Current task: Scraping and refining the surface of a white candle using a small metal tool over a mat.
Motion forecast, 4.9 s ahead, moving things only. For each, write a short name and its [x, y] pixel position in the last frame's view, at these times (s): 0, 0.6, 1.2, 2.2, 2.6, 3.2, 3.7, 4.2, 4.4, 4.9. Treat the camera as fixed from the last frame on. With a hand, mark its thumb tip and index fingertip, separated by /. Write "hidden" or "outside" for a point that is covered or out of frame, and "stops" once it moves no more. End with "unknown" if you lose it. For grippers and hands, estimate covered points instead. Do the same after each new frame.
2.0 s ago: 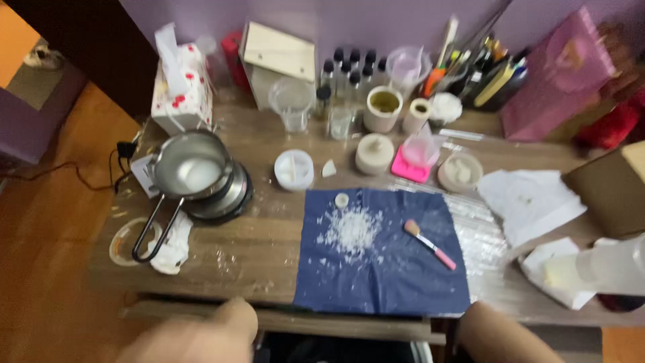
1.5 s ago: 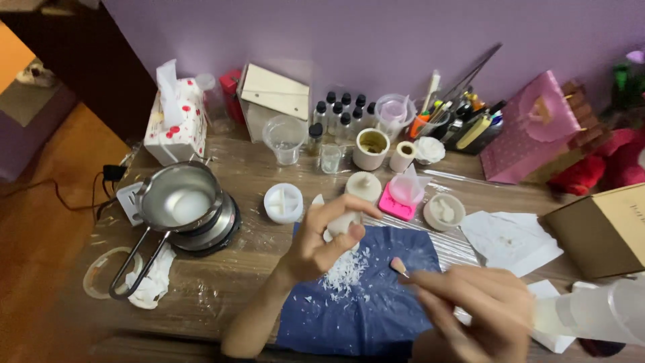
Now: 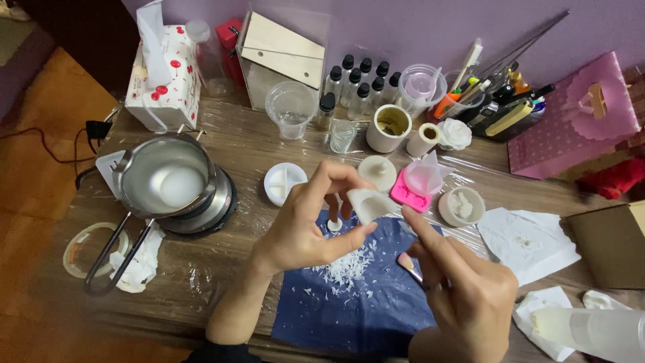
white candle: [371, 205] [349, 232] [354, 241] [349, 195] [355, 206] [352, 218] [353, 225] [361, 239] [360, 233] [360, 225]
slim metal carving tool: [405, 219] [403, 238] [397, 255] [402, 244] [401, 246] [401, 245] [402, 245] [406, 242] [406, 244] [401, 240]
left hand: [373, 229]/[360, 188] [383, 246]/[352, 226] [376, 252]/[366, 232] [350, 189]/[365, 200] [358, 203]/[370, 207] [357, 218]/[367, 222] [355, 223]/[369, 228] [387, 266]/[382, 219] [391, 260]/[372, 227] [388, 244]/[386, 205]
right hand: [416, 246]/[410, 213] [405, 246]/[403, 232] [388, 255]/[389, 240] [405, 251]/[404, 243] [403, 251]/[405, 245] [403, 250]/[406, 245] [403, 251]/[407, 245] [407, 250]/[410, 240] [409, 253]/[410, 241] [403, 250]/[406, 231]

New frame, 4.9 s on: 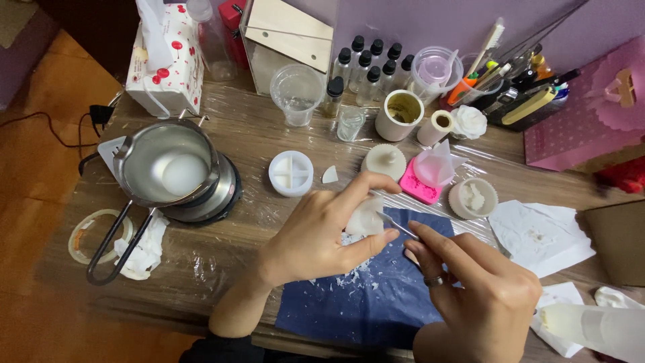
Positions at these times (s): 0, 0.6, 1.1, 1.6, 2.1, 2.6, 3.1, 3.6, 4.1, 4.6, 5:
white candle: [366, 217] [362, 209] [364, 225] [363, 237] [344, 259] [337, 226] [346, 233] [346, 246] [354, 239] [355, 236] [360, 252]
slim metal carving tool: [409, 233] [406, 230] [402, 235] [400, 245] [387, 267] [383, 233] [385, 237] [392, 245] [383, 247] [380, 247] [378, 253]
left hand: [395, 237]/[394, 196] [381, 224]/[391, 196] [403, 245]/[384, 209] [404, 260]/[379, 224] [380, 300]/[379, 251] [356, 220]/[361, 208] [360, 222]/[364, 218] [373, 274]/[382, 238] [346, 227]/[388, 230] [350, 219]/[392, 228] [358, 224]/[403, 244]
right hand: [411, 243]/[415, 224] [410, 237]/[412, 219] [413, 242]/[411, 228] [443, 266]/[403, 234] [398, 262]/[398, 253] [400, 237]/[388, 221] [398, 240]/[388, 227] [415, 248]/[397, 236] [409, 246]/[388, 236] [406, 252]/[388, 238] [392, 255]/[388, 255]

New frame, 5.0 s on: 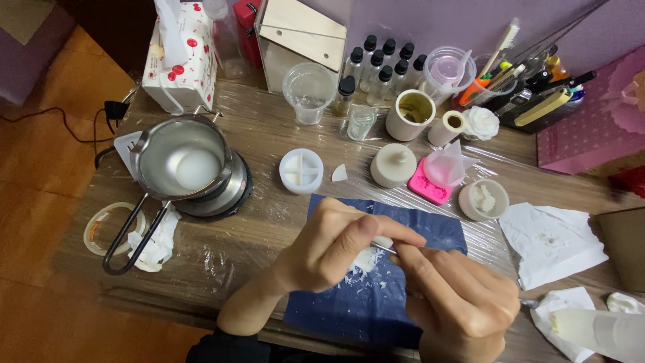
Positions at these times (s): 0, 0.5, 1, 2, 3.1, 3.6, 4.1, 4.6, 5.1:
white candle: [375, 248] [352, 209] [351, 211] [359, 225] [374, 212] [376, 215] [375, 225] [353, 212] [359, 216]
slim metal carving tool: [391, 250] [392, 234] [388, 237] [378, 229] [405, 230] [395, 229] [389, 233] [394, 230] [395, 227]
left hand: [375, 219]/[417, 242] [343, 187]/[383, 202] [342, 195]/[379, 207] [360, 183]/[406, 222] [364, 195]/[404, 205] [374, 192]/[409, 218] [380, 197]/[422, 228] [341, 187]/[388, 197] [349, 193]/[392, 203]
right hand: [406, 253]/[402, 253] [411, 240]/[401, 219] [406, 237]/[396, 222] [413, 229]/[384, 228] [415, 228]/[411, 218] [405, 228]/[402, 228] [403, 234]/[397, 236] [404, 229]/[399, 216] [406, 223]/[399, 212]

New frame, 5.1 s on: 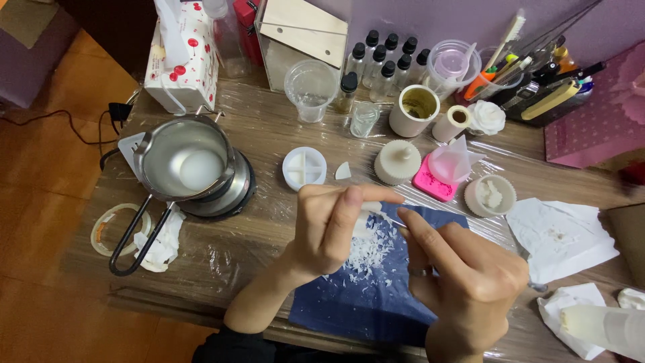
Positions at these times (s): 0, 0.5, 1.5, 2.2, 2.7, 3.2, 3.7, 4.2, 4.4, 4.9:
white candle: [365, 216] [367, 213] [372, 220] [365, 208] [374, 215] [373, 219] [377, 221] [370, 218] [371, 217] [361, 208]
slim metal carving tool: [401, 226] [407, 225] [397, 228] [403, 221] [402, 227] [394, 227] [392, 228] [384, 218] [389, 223] [397, 217]
left hand: [354, 193]/[398, 202] [362, 186]/[403, 207] [377, 183]/[421, 219] [352, 184]/[393, 191] [363, 198]/[404, 208] [366, 189]/[406, 216] [377, 191]/[407, 216] [378, 182]/[412, 202] [370, 176]/[418, 196] [352, 184]/[399, 180]
right hand: [413, 222]/[405, 211] [424, 219]/[412, 212] [398, 236]/[403, 226] [408, 221]/[411, 211] [405, 224]/[406, 219] [398, 227]/[401, 223] [399, 226]/[400, 222] [392, 220]/[395, 217] [397, 227]/[396, 216] [405, 219]/[408, 208]

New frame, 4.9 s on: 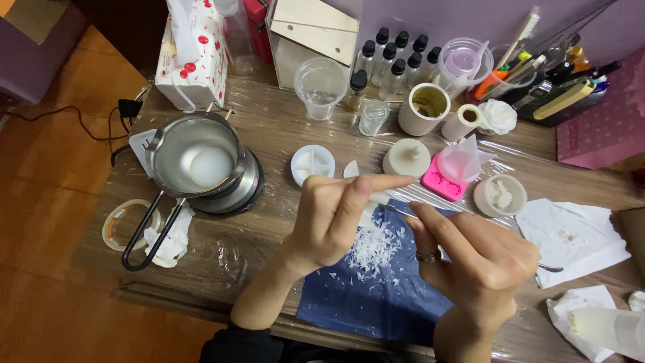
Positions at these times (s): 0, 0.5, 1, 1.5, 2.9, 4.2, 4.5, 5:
white candle: [372, 206] [380, 222] [365, 208] [387, 225] [370, 239] [350, 211] [366, 225] [366, 229]
slim metal carving tool: [407, 216] [398, 224] [407, 224] [397, 233] [389, 248] [383, 232] [381, 236] [383, 240]
left hand: [364, 182]/[410, 179] [386, 189]/[422, 209] [355, 176]/[405, 193] [380, 207]/[421, 217] [351, 226]/[402, 222] [336, 191]/[374, 201] [354, 210]/[382, 214] [351, 217]/[382, 218]
right hand: [415, 218]/[418, 207] [405, 228]/[409, 219] [412, 228]/[414, 215] [402, 237]/[408, 230] [393, 248]/[401, 243] [394, 236]/[382, 226] [391, 240]/[384, 230] [393, 247]/[386, 236]

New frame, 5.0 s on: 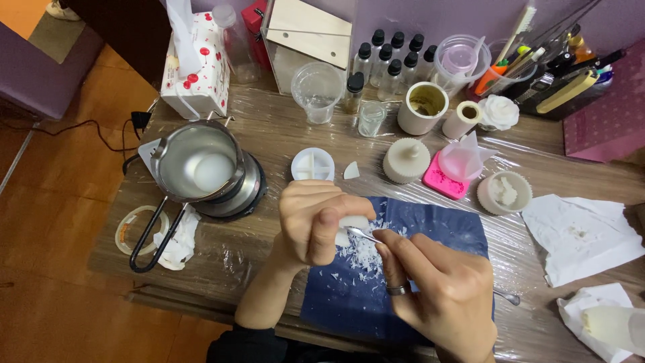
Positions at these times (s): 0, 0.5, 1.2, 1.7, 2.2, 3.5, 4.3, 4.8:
left hand: [331, 216]/[370, 217] [334, 212]/[373, 221] [325, 202]/[371, 221] [339, 210]/[373, 214] [339, 208]/[373, 218] [337, 196]/[374, 215] stops
right hand: [383, 246]/[376, 235] [383, 244]/[377, 234] [388, 250]/[379, 238] [385, 239]/[381, 232] [383, 239]/[379, 234] [376, 230]/[371, 226] stops

